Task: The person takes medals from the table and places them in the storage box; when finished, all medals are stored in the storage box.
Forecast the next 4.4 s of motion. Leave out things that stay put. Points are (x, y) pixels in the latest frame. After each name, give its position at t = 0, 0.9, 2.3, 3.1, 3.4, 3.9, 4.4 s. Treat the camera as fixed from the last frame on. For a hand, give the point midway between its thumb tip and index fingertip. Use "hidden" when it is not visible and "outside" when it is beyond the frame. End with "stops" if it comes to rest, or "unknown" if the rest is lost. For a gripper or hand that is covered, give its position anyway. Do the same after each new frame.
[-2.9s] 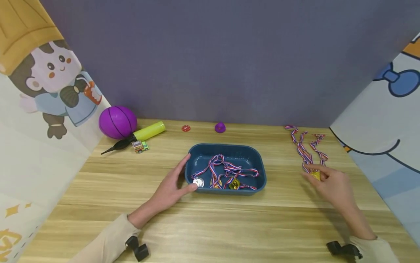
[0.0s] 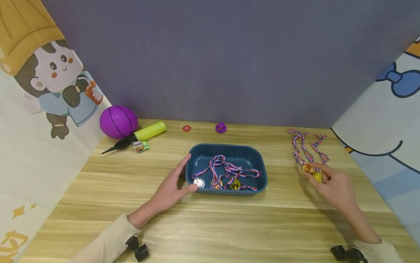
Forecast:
bronze medal with striped ribbon: (308, 169) (315, 145) (329, 116) (296, 112) (275, 133) (256, 159) (241, 172)
right hand: (311, 171) (319, 147) (335, 118) (301, 112) (277, 135) (257, 161) (241, 173)

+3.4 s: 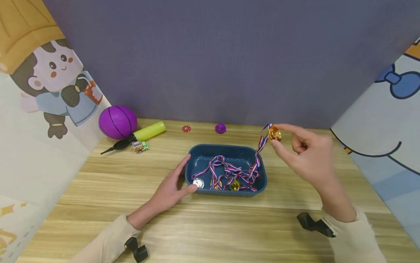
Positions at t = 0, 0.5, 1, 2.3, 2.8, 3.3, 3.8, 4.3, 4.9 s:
bronze medal with striped ribbon: (275, 134) (256, 159) (241, 172) (245, 172) stops
right hand: (277, 135) (257, 161) (240, 174) (246, 172) (247, 171) (263, 168) (284, 170) (302, 169) (318, 175)

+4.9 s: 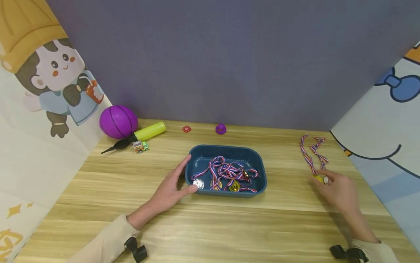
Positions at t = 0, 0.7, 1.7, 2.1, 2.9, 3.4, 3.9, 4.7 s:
gold medal with striped ribbon: (318, 178) (316, 179) (316, 170) (317, 166) (313, 151) (312, 139) (306, 135) (255, 164)
right hand: (317, 176) (320, 180) (321, 171) (321, 167) (318, 152) (317, 140) (312, 137) (256, 165)

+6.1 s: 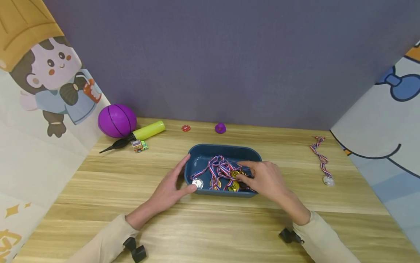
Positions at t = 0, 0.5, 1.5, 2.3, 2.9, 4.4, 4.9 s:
right hand: (239, 171) (247, 168) (279, 171) (309, 172) (323, 175) (333, 182) (335, 180)

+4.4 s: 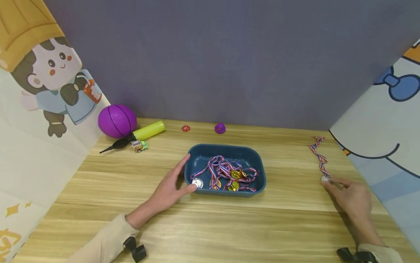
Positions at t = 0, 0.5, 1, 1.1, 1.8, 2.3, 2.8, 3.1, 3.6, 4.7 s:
silver medal with striped ribbon: (325, 180) (327, 177) (328, 171) (329, 170) (326, 166) (321, 159) (317, 149) (318, 144) (320, 134) (310, 134)
right hand: (332, 182) (334, 179) (334, 172) (335, 170) (331, 166) (325, 159) (322, 150) (324, 143) (326, 134) (316, 133)

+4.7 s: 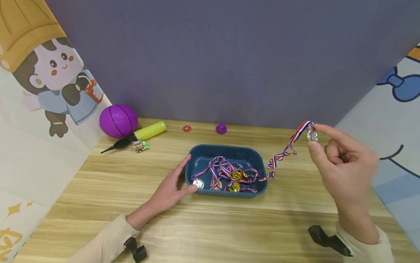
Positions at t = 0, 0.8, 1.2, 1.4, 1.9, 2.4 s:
silver medal with striped ribbon: (312, 135) (265, 156) (253, 169) (253, 173) (254, 179) (254, 178)
right hand: (318, 134) (266, 156) (254, 169) (254, 175) (256, 180) (260, 176)

